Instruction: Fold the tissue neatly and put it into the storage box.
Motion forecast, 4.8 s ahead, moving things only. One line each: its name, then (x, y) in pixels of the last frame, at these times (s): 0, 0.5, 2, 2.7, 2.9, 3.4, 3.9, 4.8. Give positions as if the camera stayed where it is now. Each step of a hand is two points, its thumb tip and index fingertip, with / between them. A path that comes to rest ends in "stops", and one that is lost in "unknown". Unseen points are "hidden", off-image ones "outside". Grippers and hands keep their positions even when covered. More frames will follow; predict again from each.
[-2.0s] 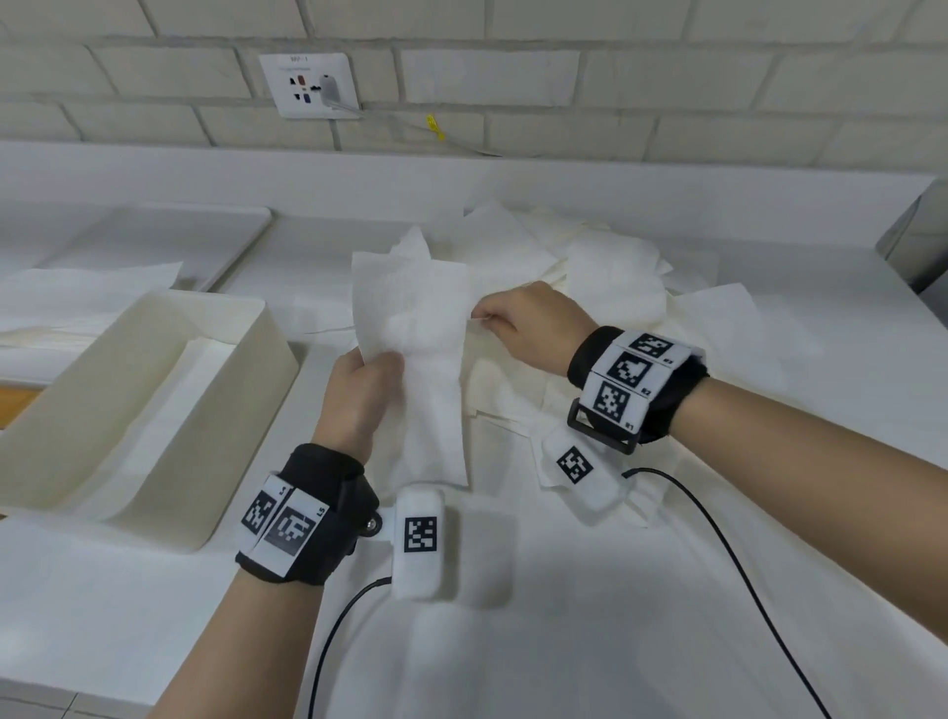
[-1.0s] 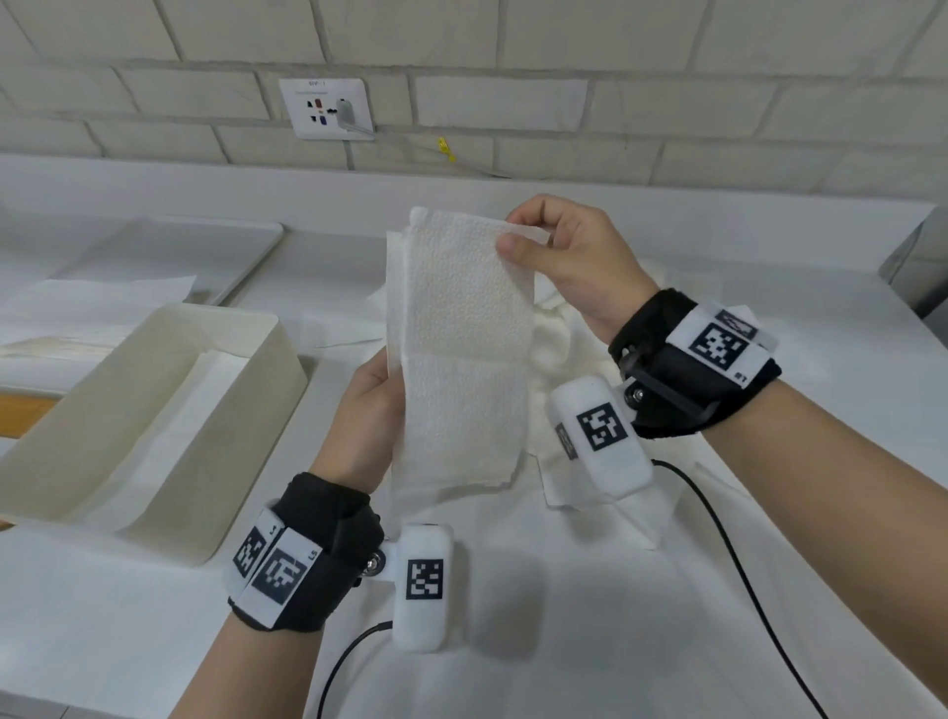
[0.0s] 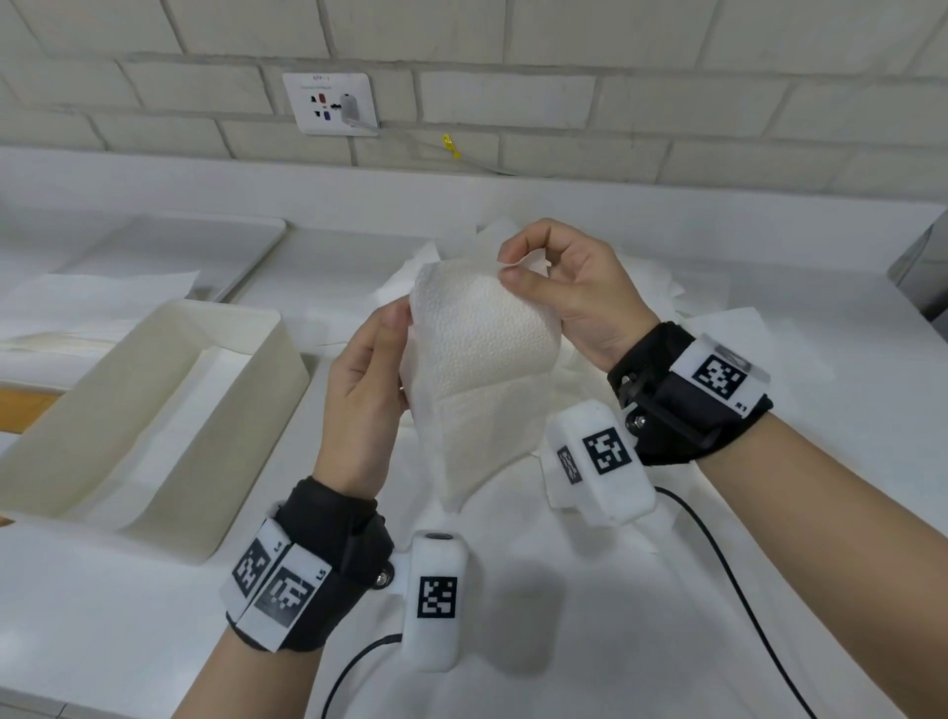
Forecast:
white tissue stack: (477, 374) (462, 388) (430, 363) (444, 354) (493, 376) (492, 380) (429, 377) (387, 344)
left hand: (400, 297)/(448, 309) (394, 301)/(441, 327) (402, 352)/(407, 312) (425, 323)/(441, 301) (445, 304)/(496, 312) (495, 346)/(491, 366) (420, 345)/(348, 271) unknown
right hand: (499, 277)/(508, 263) (495, 308)/(506, 295) (587, 409)/(537, 397) (557, 286)/(523, 285) (506, 283)/(506, 268) (464, 278)/(458, 273) (438, 333)/(449, 326) (415, 349)/(421, 330)

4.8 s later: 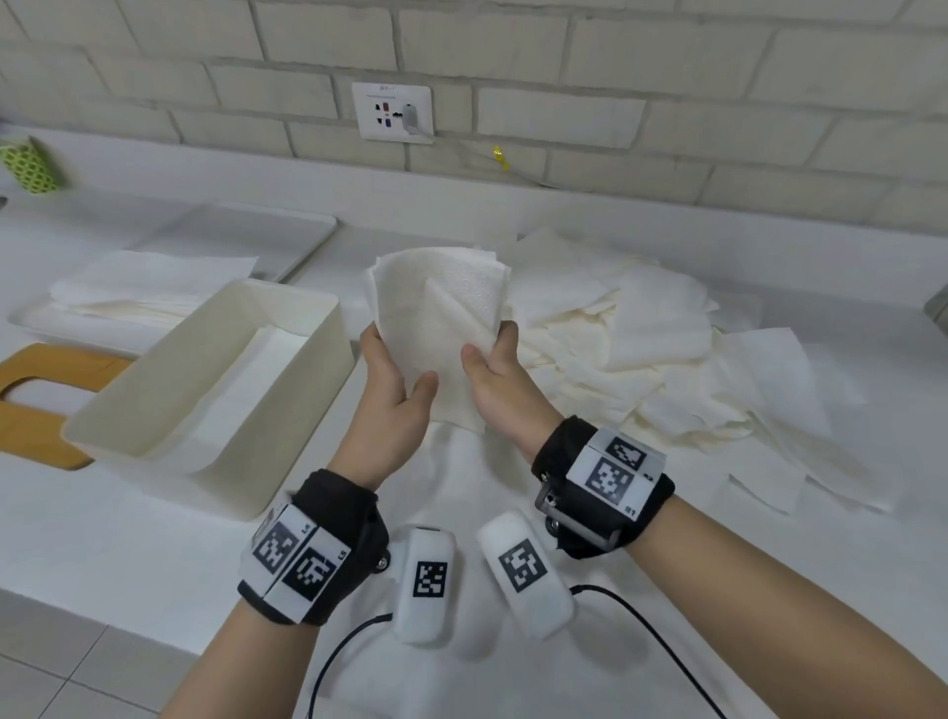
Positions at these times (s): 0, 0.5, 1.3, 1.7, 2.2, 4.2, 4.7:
white tissue stack: (441, 329) (450, 323) (430, 351) (426, 391) (426, 360) (248, 387) (234, 388)
right hand: (467, 335)/(472, 319) (462, 343)/(471, 320) (479, 330)/(464, 323) (490, 362)/(464, 357) (469, 354)/(460, 344) (295, 330)/(300, 330) (449, 415)/(461, 380)

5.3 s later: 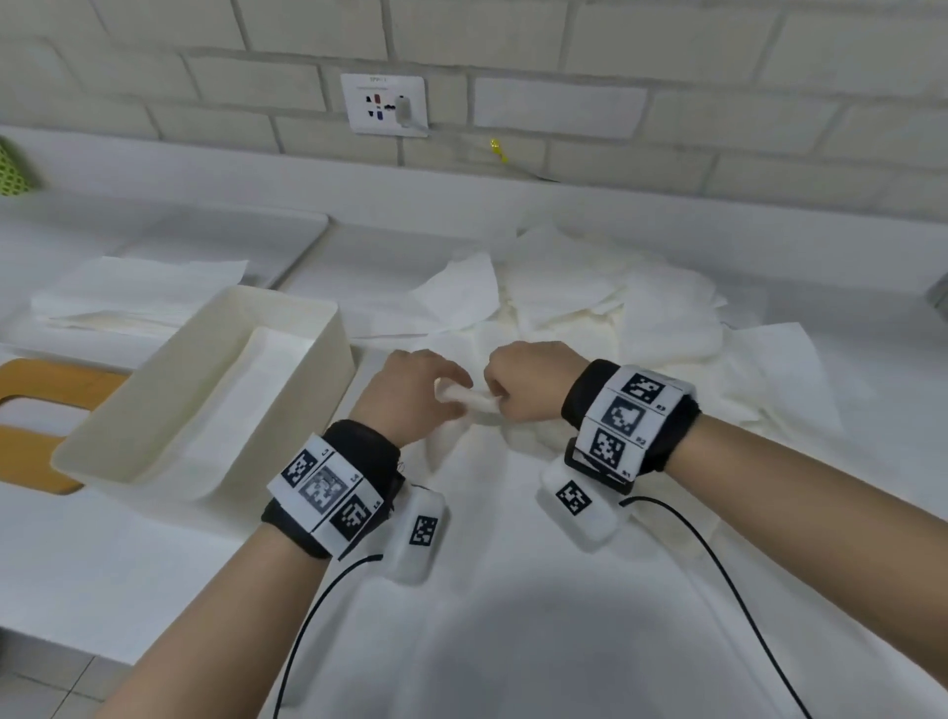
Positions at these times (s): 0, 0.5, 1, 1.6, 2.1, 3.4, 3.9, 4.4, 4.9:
white tissue stack: (468, 400) (484, 360) (490, 389) (472, 413) (411, 418) (469, 401) (456, 393) (429, 421) (476, 404)
left hand: (464, 408)/(470, 385) (476, 324)/(476, 327) (477, 356)/(490, 351) (449, 363)/(460, 376) (372, 369)/(401, 380) (366, 325)/(429, 325) (401, 336)/(438, 326) (402, 376)/(413, 395) (397, 321)/(451, 317)
right hand: (495, 395)/(502, 394) (510, 316)/(522, 319) (495, 366)/(494, 312) (485, 312)/(490, 323) (496, 423)/(470, 375) (496, 340)/(487, 316) (481, 409)/(459, 323) (535, 244)/(528, 254) (485, 303)/(488, 313)

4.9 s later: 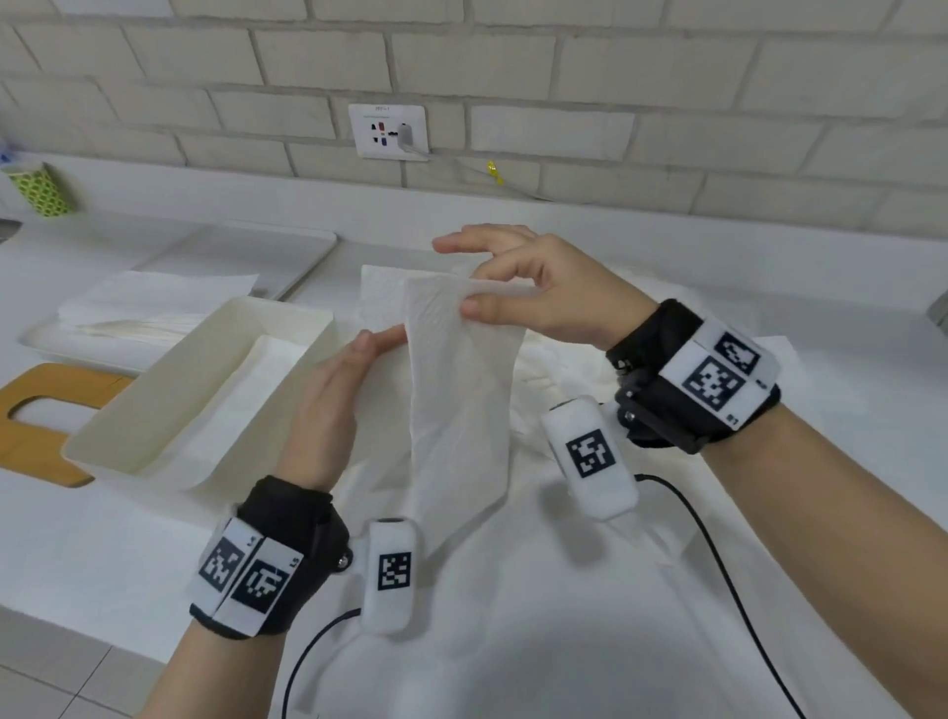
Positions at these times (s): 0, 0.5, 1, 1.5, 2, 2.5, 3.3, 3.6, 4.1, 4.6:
white tissue stack: (437, 400) (436, 403) (431, 415) (368, 435) (370, 432) (380, 426) (385, 371) (432, 395) (427, 412) (432, 423)
left hand: (370, 324)/(425, 322) (411, 355)/(436, 362) (417, 377)/(393, 291) (329, 404)/(341, 364) (330, 403)/(339, 363) (338, 395)/(349, 357) (372, 329)/(382, 313) (432, 350)/(444, 351) (406, 376)/(407, 395) (393, 391)/(417, 405)
right hand: (456, 309)/(456, 318) (440, 317)/(446, 321) (429, 305)/(436, 277) (455, 447)/(451, 413) (486, 402)/(452, 405) (501, 382)/(473, 378) (463, 297)/(477, 266) (446, 295)/(467, 238) (496, 333)/(395, 252) (419, 341)/(413, 318)

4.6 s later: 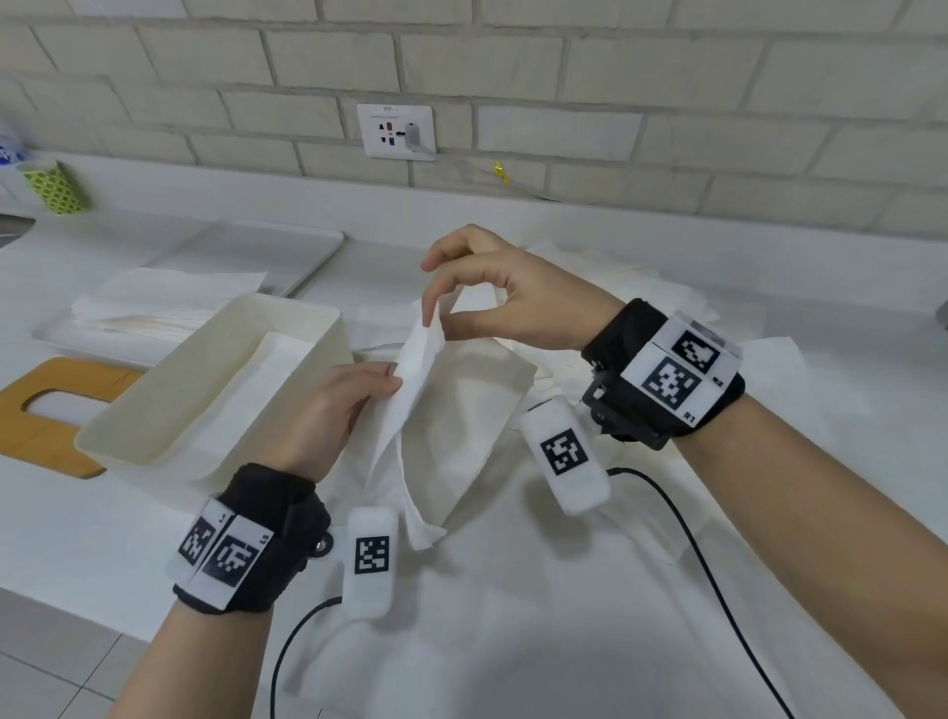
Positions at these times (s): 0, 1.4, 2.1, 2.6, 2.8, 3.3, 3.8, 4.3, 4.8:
white tissue stack: (437, 418) (439, 393) (387, 410) (389, 410) (391, 409) (381, 406) (384, 414) stops
left hand: (399, 386)/(423, 400) (424, 371)/(365, 277) (360, 393)/(376, 361) (364, 395)/(377, 361) (366, 393)/(378, 361) (357, 390)/(366, 356) (361, 395)/(370, 363) (360, 388)/(370, 361) (356, 384)/(369, 357)
right hand: (425, 337)/(419, 313) (442, 296)/(460, 289) (506, 412)/(499, 396) (481, 408)/(477, 379) (496, 394)/(471, 378) (483, 399)/(478, 382) (473, 390)/(443, 382) (464, 347)/(481, 338) (493, 299)/(507, 300)

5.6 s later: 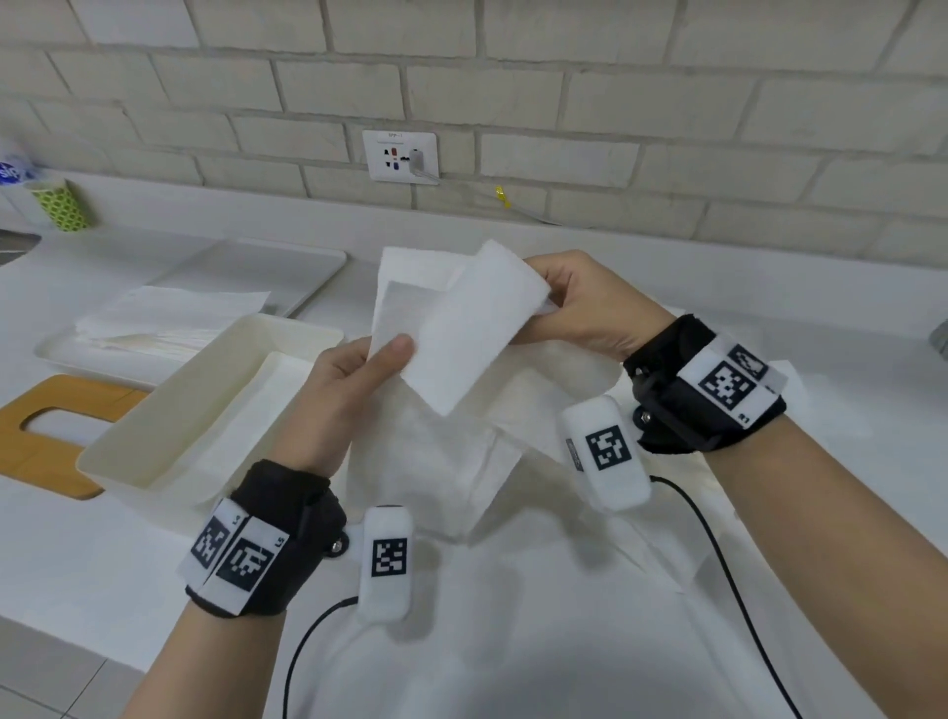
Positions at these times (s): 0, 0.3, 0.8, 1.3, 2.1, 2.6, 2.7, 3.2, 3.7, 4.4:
white tissue stack: (422, 403) (419, 401) (415, 413) (419, 384) (379, 380) (441, 386) (447, 390) (431, 391) (431, 393) (458, 334)
left hand: (416, 337)/(432, 371) (412, 342)/(393, 397) (401, 335)/(412, 376) (386, 313)/(402, 357) (310, 323)/(344, 343) (380, 298)/(410, 345) (380, 304)/(426, 352) (383, 330)/(424, 336) (407, 348)/(346, 289) (437, 393)/(410, 334)
right hand: (493, 346)/(473, 286) (483, 325)/(473, 246) (496, 305)/(482, 294) (477, 331)/(471, 327) (511, 281)/(495, 280) (463, 333)/(457, 333) (468, 335)/(465, 348) (448, 341)/(434, 339) (429, 407)/(437, 350) (458, 361)/(474, 337)

